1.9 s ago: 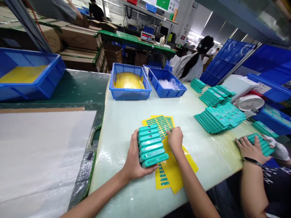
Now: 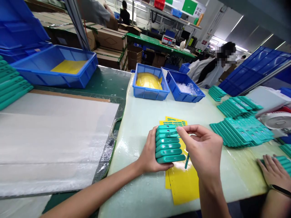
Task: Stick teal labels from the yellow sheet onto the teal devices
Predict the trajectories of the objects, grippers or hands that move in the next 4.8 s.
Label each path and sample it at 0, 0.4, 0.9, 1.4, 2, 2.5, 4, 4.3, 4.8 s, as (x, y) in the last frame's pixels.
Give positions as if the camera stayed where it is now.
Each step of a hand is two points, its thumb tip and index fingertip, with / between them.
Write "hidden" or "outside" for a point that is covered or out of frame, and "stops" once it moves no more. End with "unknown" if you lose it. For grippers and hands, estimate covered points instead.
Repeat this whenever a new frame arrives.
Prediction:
teal label strip: (187, 160) (181, 164) (182, 142) (183, 121) (166, 130) (165, 131) hidden hidden hidden
teal label strip: hidden hidden hidden hidden hidden hidden hidden (188, 127) (167, 125)
right hand: (177, 127)/(180, 130) (172, 128)/(174, 133) (175, 131)/(175, 135) (190, 119)/(191, 118) (171, 126)/(168, 126) (170, 128)/(167, 127) (178, 149)/(177, 148) (191, 132)/(191, 128) (169, 121)/(171, 120)

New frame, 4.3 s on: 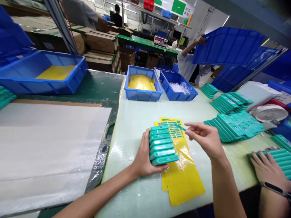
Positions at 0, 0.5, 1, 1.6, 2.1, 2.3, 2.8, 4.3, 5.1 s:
teal label strip: (181, 128) (160, 127) (159, 127) (157, 127) (158, 128) hidden hidden hidden hidden
right hand: (184, 132)/(184, 128) (161, 123)/(163, 122) (162, 123)/(164, 122) (160, 125)/(161, 123) (161, 125)/(162, 123) (164, 119)/(167, 123) (153, 128)/(154, 129) (154, 140)/(157, 146) (170, 132)/(173, 136)

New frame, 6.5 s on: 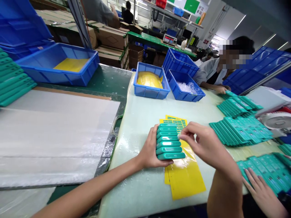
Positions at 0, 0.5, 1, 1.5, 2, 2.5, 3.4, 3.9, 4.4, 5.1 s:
stack of teal devices: (169, 142) (169, 141) (169, 141) (168, 141) (169, 140) (169, 140) (169, 140) (169, 139) (167, 148) (169, 140)
left hand: (173, 165)/(160, 124) (173, 165)/(160, 124) (173, 165)/(160, 124) (173, 163)/(161, 124) (172, 162)/(159, 124) (171, 162)/(159, 124) (172, 162)/(159, 123) (173, 163)/(159, 123) (174, 162)/(167, 132) (171, 165)/(158, 125)
right hand: (180, 134)/(183, 141) (179, 134)/(182, 139) (186, 132)/(187, 137) (183, 137)/(184, 142) (187, 139)/(188, 145) (180, 142)/(183, 148) (182, 143)/(185, 149) (197, 132)/(199, 137) (156, 138)/(154, 142) (180, 84)/(181, 79)

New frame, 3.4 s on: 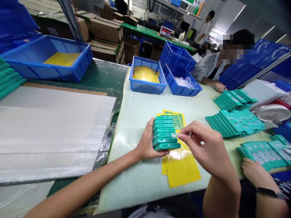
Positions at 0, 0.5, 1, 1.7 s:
stack of teal devices: (165, 133) (166, 133) (163, 141) (166, 134)
left hand: (168, 154)/(156, 118) (169, 155)/(156, 117) (170, 154)/(163, 126) (168, 157)/(155, 119)
right hand: (177, 134)/(180, 140) (191, 124)/(193, 128) (152, 131)/(150, 135) (176, 78)/(177, 73)

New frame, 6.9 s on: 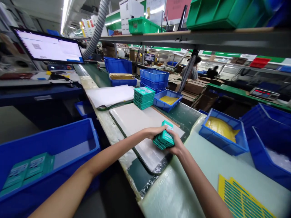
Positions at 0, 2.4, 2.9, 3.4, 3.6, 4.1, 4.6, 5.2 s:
stack of teal devices: (165, 136) (219, 181) (214, 189) (214, 188) (216, 187) (222, 184) (220, 186) (225, 189)
single teal device: hidden hidden hidden (156, 100) (189, 128) (227, 167) (226, 169) (228, 171)
left hand: (168, 125)/(166, 137) (219, 153)/(219, 166) (171, 110)/(172, 103) (162, 102)/(159, 100) (191, 125)/(188, 119) (223, 155)/(220, 166) (223, 215)/(216, 158) (222, 217)/(215, 162)
right hand: (166, 130)/(162, 132) (206, 186)/(237, 170) (199, 191)/(226, 178) (202, 190)/(223, 176) (201, 193)/(221, 169) (202, 190)/(232, 170) (205, 210)/(224, 177) (235, 211)/outside

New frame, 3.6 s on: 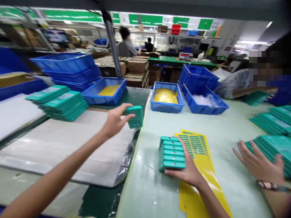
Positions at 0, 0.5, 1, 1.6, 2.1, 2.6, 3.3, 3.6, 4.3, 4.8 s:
stack of teal devices: (172, 154) (174, 149) (174, 150) (176, 151) (176, 150) (177, 150) (177, 153) stops
single teal device: (135, 116) (173, 132) (173, 134) (175, 135) (175, 134) (175, 133) (175, 137) (174, 139) (174, 136) (174, 136)
teal label strip: hidden hidden hidden hidden hidden hidden (184, 137) (184, 144) (178, 140) (174, 138)
left hand: (133, 113)/(131, 107) (167, 126)/(171, 133) (178, 177)/(164, 130) (180, 176)/(165, 134) (181, 173)/(166, 133) (181, 171)/(167, 133) (186, 179)/(167, 134) stops
right hand: (162, 171)/(172, 136) (161, 169)/(178, 131) (171, 177)/(175, 139) (189, 154)/(192, 157) (191, 152)/(188, 154) (187, 150)/(190, 152) (177, 126)/(182, 131) (175, 129)/(181, 136) (181, 134)/(186, 140) (176, 133)/(179, 129)

